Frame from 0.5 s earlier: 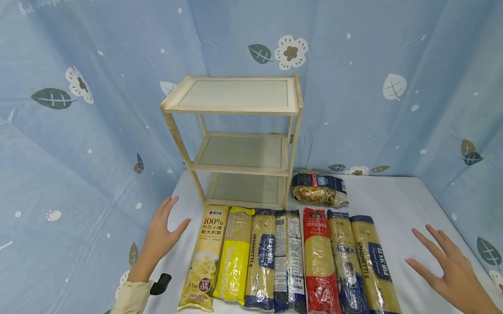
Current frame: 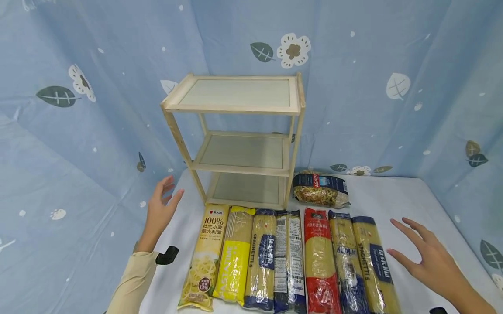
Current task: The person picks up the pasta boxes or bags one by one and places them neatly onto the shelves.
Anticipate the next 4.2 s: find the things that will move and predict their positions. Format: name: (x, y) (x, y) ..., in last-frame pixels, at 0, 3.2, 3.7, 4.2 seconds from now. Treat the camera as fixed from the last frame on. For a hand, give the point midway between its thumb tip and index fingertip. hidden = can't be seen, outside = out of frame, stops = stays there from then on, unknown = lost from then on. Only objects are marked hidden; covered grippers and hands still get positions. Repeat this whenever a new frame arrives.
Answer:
blue-label spaghetti pack: (374, 266) (387, 239) (384, 195) (380, 144)
left hand: (174, 184) (187, 156) stops
right hand: (391, 238) (403, 260) (407, 214) (406, 155)

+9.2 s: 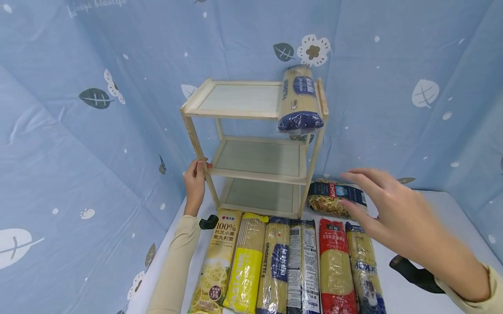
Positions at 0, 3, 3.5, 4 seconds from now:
blue and clear pasta pack: (364, 270) hidden hidden (386, 250)

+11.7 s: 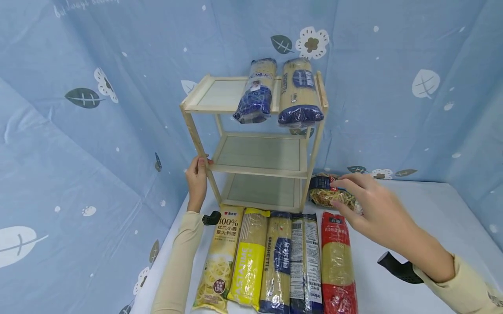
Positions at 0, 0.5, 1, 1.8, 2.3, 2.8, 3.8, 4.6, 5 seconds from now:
red spaghetti pack: (337, 263) (337, 263) (337, 263) (338, 264) (339, 264) (342, 262) (362, 220) (366, 177) (365, 153)
right hand: (332, 196) (336, 228) (335, 264) (322, 286) (324, 283) (336, 278) (363, 231) (369, 186) (371, 160)

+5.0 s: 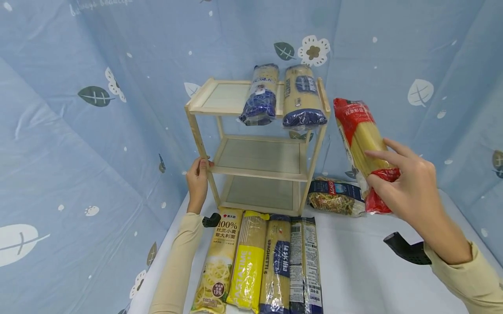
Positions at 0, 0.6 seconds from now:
red spaghetti pack: (368, 154) (371, 117)
right hand: (371, 162) (374, 123)

